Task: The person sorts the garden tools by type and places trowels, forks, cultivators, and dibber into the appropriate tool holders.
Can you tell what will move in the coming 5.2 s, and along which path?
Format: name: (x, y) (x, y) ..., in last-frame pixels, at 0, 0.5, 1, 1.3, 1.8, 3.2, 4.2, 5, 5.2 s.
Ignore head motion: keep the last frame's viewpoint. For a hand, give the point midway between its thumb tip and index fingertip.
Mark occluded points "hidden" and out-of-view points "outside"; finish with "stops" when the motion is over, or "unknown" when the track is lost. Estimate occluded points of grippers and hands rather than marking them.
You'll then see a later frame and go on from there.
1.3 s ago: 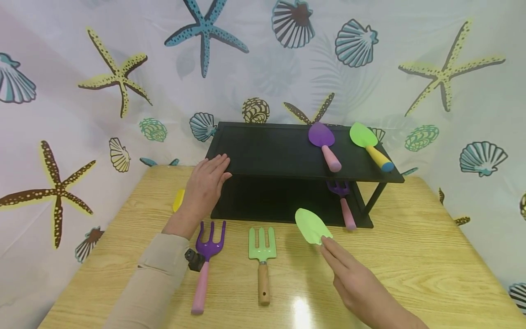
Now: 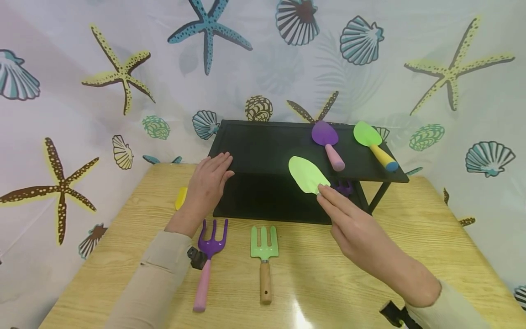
light green trowel with wooden handle: (316, 186) (307, 166) (298, 153) (293, 147) (288, 142) stops
right hand: (324, 206) (310, 186) (298, 170) (293, 163) (283, 157) (314, 121) (399, 147) (380, 169) (380, 169)

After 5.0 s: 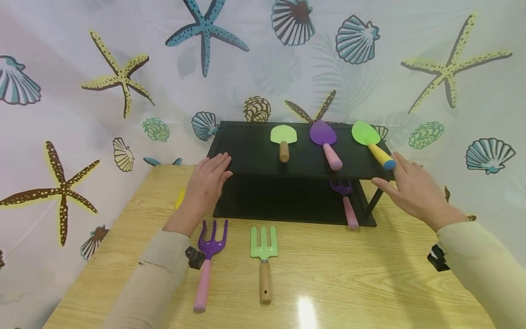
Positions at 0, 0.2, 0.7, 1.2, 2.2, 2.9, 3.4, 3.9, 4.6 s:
light green fork with wooden handle: (265, 260) (265, 260) (265, 260) (265, 260) (265, 260) (265, 259) (267, 259) (267, 260) (276, 243)
left hand: (235, 166) (234, 167) (236, 172) (249, 194) (281, 257) (280, 268) (275, 268) (267, 268) (275, 247)

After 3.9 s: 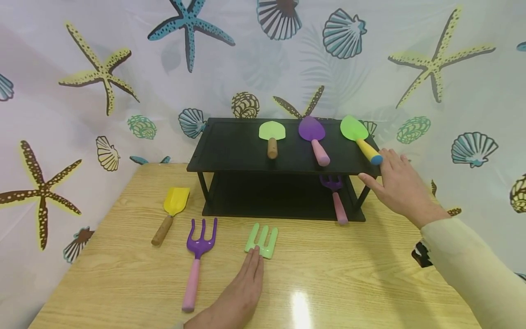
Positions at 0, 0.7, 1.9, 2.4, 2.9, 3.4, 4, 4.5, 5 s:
light green fork with wooden handle: (257, 258) (265, 240) (283, 201) (290, 201) (294, 197) stops
left hand: (256, 266) (264, 245) (285, 203) (293, 204) (299, 203) (306, 201) (303, 198) (291, 208) (269, 222)

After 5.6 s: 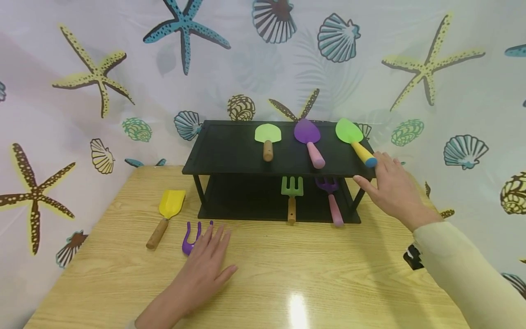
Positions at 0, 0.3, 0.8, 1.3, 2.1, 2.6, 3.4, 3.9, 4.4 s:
purple fork with pink handle: (194, 260) (194, 260) (194, 260) (194, 260) (193, 261) (196, 259) (214, 240) (225, 228) (236, 214)
left hand: (236, 243) (225, 251) (216, 266) (210, 274) (197, 270) (200, 271) unknown

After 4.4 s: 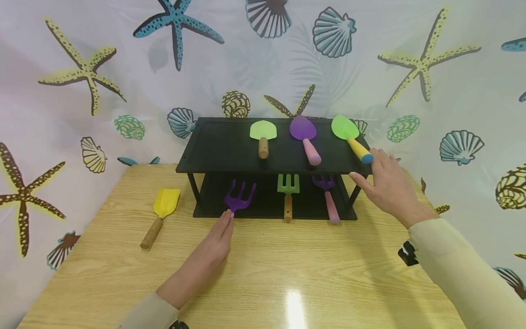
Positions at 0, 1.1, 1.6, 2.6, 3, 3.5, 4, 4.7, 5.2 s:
purple fork with pink handle: (232, 213) (247, 198) stops
left hand: (232, 223) (250, 207) (254, 204) (249, 211) (231, 221) (201, 225) (176, 224) (166, 223) (167, 224)

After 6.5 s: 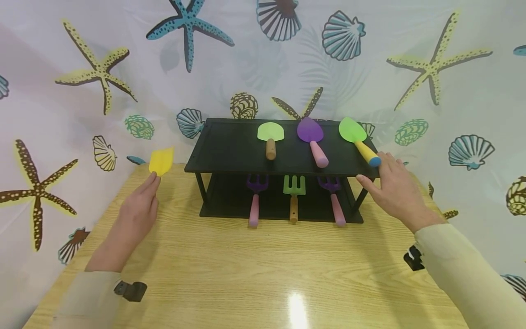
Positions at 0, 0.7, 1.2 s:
yellow shovel with wooden handle: (157, 175) (195, 142) (214, 142)
left hand: (165, 185) (199, 155) (221, 154)

